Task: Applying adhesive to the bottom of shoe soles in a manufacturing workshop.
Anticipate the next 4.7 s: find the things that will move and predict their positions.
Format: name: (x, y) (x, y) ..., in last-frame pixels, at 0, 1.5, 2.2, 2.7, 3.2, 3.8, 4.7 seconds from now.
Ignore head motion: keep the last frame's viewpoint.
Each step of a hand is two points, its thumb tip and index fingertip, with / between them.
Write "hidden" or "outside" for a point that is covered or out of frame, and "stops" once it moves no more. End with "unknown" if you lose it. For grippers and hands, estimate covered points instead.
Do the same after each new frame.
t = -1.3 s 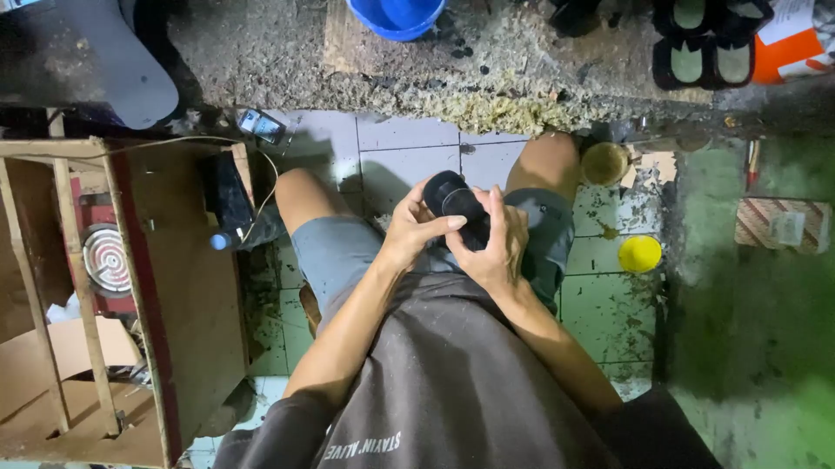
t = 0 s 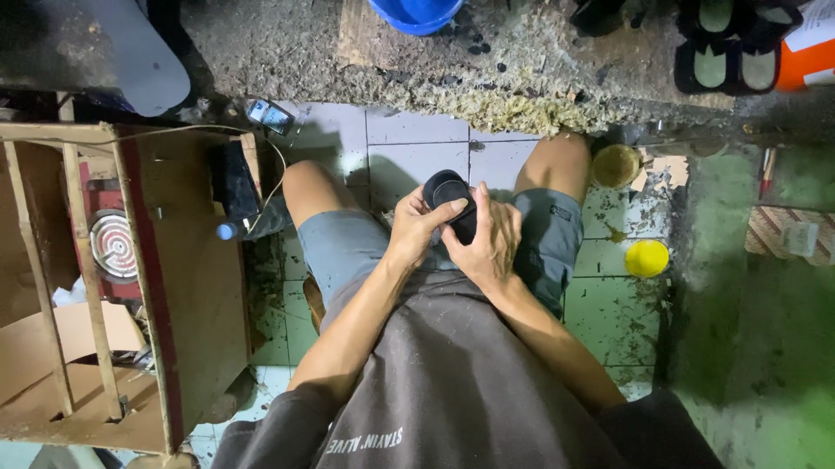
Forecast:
black rubber shoe sole: (459, 219) (446, 219) (422, 220) (419, 219) (408, 205) outside hidden
black heel block: (449, 197) (416, 161) (389, 184) (388, 195) (367, 166) hidden hidden
left hand: (464, 205)/(454, 192) (359, 152)/(413, 158) (398, 195)/(386, 178) (405, 200)/(395, 186) (385, 172)/(375, 165) (418, 202)/(428, 160) (241, 187)/(208, 188)
right hand: (450, 216)/(483, 185) (468, 219)/(488, 172) (417, 234)/(463, 171) (398, 203)/(424, 171) (395, 226)/(418, 168) outside (340, 147)/(324, 111)

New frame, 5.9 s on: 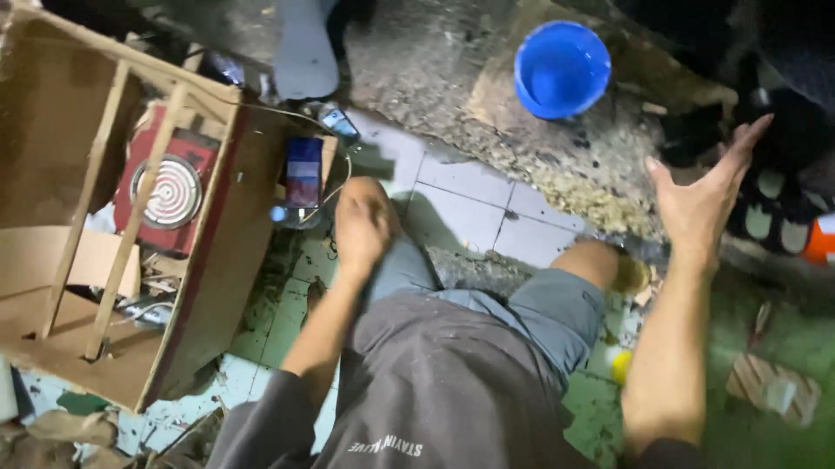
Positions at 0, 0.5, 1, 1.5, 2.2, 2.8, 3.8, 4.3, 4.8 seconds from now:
black heel block: (605, 194) (521, 240) (524, 265) (465, 244) (450, 230) (476, 220) (472, 241) stops
left hand: (381, 214)/(361, 197) (497, 261)/(490, 220) (510, 261)/(521, 252) (446, 233)/(469, 219) (464, 253)/(440, 214) (498, 252)/(457, 209) (468, 271)/(472, 218) (469, 270)/(491, 223) (475, 203)/(489, 243)
right hand: (649, 160)/(768, 121) (499, 249)/(578, 199) (571, 246)/(570, 199) (521, 232)/(543, 166) (646, 66)/(587, 107) (481, 255)/(494, 199) (498, 294)/(466, 233) (602, 336)/(507, 303) (473, 277)/(473, 214)

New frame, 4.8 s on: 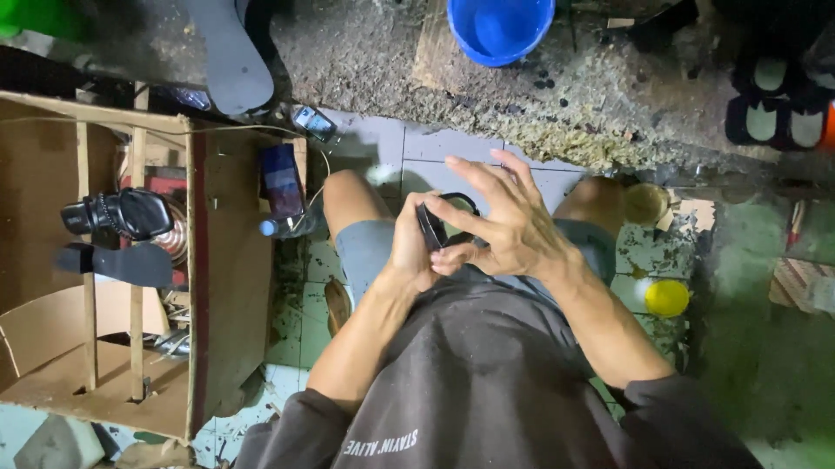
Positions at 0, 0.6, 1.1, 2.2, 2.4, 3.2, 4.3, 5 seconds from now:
black heel block: (447, 221) (444, 210) (475, 217) (558, 211) (570, 200) (510, 211) (495, 206) (488, 207)
black rubber shoe sole: (228, 50) (228, 50) (228, 50) (306, 173) (499, 234) (518, 232) (502, 227) (496, 228)
left hand: (434, 184)/(459, 221) (427, 175)/(455, 218) (442, 157)/(460, 190) (279, 183)/(278, 159) (452, 182)/(456, 177) (511, 224)/(500, 181) (505, 211)/(496, 201) (498, 211)/(488, 205)
right hand: (441, 264)/(425, 200) (462, 260)/(461, 209) (473, 249)/(525, 149) (589, 225)/(571, 182) (585, 221)/(602, 171) (516, 221)/(556, 197) (496, 226)/(535, 200) (490, 226)/(522, 203)

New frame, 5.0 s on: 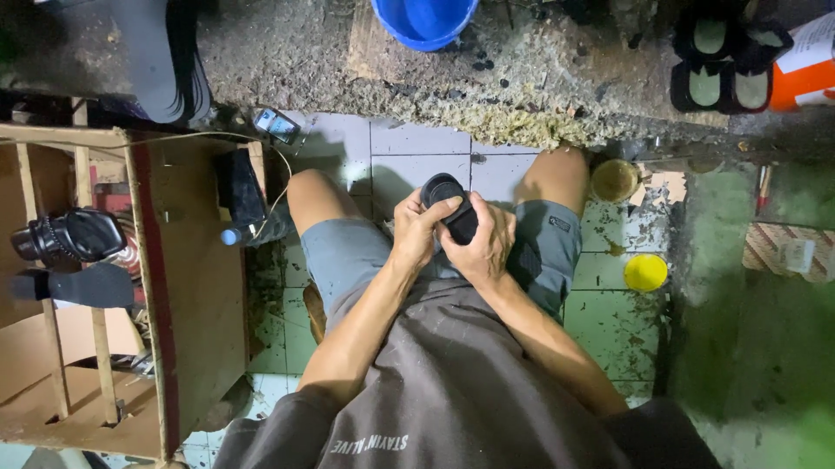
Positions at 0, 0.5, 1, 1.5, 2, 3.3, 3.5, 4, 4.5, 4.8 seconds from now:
black heel block: (445, 198) (430, 175) (421, 193) (389, 187) (199, 84) hidden hidden hidden hidden hidden
black rubber shoe sole: (457, 219) (455, 232) (440, 231) (412, 221) (297, 179) outside stops
black heel block: outside outside outside outside outside outside outside (532, 77) (440, 216) (407, 228)
left hand: (457, 201)/(447, 196) (430, 169)/(430, 165) (436, 214)/(422, 190) (403, 198)/(389, 184) (207, 198)/(245, 115) (408, 233)/(416, 227) (411, 231)/(418, 227) (454, 223)/(448, 200) (431, 204)/(441, 197) (411, 229)/(416, 210)
right hand: (447, 217)/(475, 191) (469, 222)/(491, 175) (458, 232)/(482, 181) (407, 250)/(439, 187) (263, 204)/(269, 70) (465, 111)/(483, 60) (609, 67)/(705, 17) (502, 95)/(611, 1) (420, 228)/(422, 177) (394, 234)/(372, 201)

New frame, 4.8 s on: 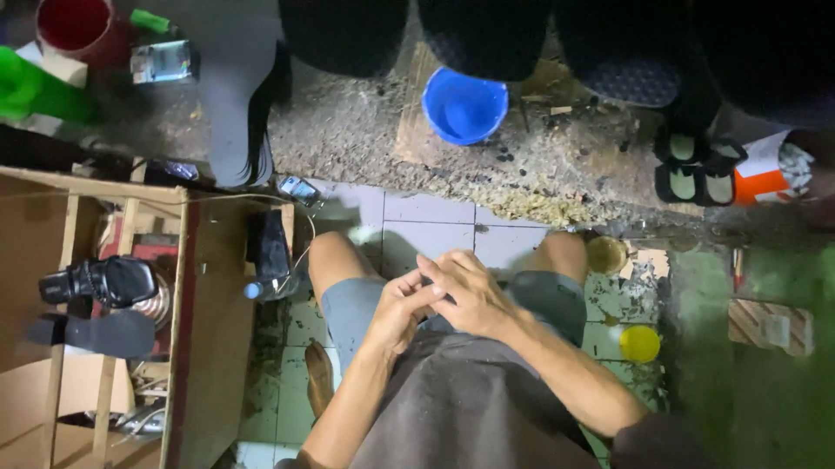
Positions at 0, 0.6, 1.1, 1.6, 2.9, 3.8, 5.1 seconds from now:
black heel block: (437, 287) (399, 274) (404, 249) (418, 252) (422, 261) (426, 267) (528, 241)
black rubber shoe sole: (232, 98) (232, 98) (232, 98) (232, 98) (232, 98) (232, 98) (383, 215)
left hand: (441, 287)/(444, 271) (411, 291)/(393, 261) (431, 263)/(378, 245) (442, 281)/(399, 246) (413, 288)/(428, 235) (407, 233)/(430, 266) (381, 255)/(378, 247)
right hand: (428, 291)/(417, 261) (479, 89)/(492, 70) (488, 228)/(442, 206) (417, 291)/(418, 227) (518, 323)/(445, 325) (476, 351)/(424, 308) (544, 264)/(564, 203)

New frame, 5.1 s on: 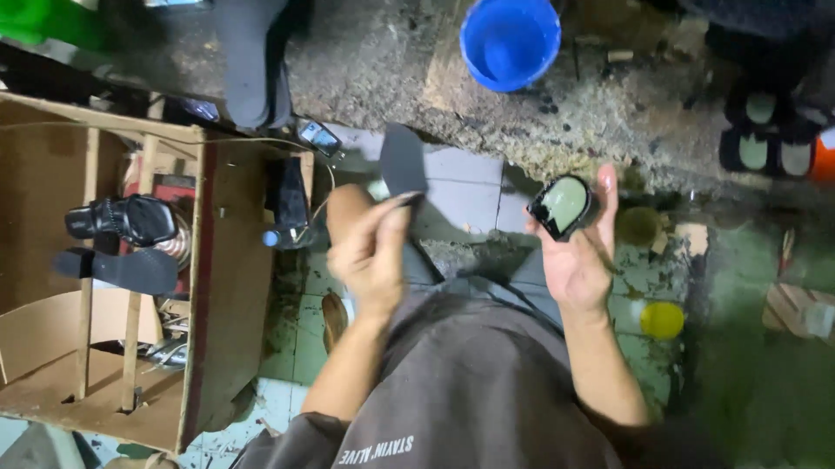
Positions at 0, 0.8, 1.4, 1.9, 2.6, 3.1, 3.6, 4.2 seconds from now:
black heel block: (562, 207) (540, 225) (531, 227) (501, 217) (489, 211) (486, 211) (484, 213) (474, 203)
black rubber shoe sole: (404, 167) (539, 229) (515, 233) (526, 235) (512, 231) (510, 231) (506, 234) (505, 247)
left hand: (400, 211)/(398, 203) (506, 200)/(508, 188) (478, 198)/(490, 192) (506, 234)/(496, 198) (495, 218)/(489, 205) (501, 219)/(491, 212) (495, 216)/(488, 212) (479, 209)/(470, 209)
right hand: (579, 233)/(609, 167) (523, 243)/(603, 215) (515, 246)/(597, 214) (503, 232)/(547, 203) (487, 229)/(531, 199) (489, 227)/(528, 199) (484, 228)/(522, 200) (500, 247)/(533, 200)

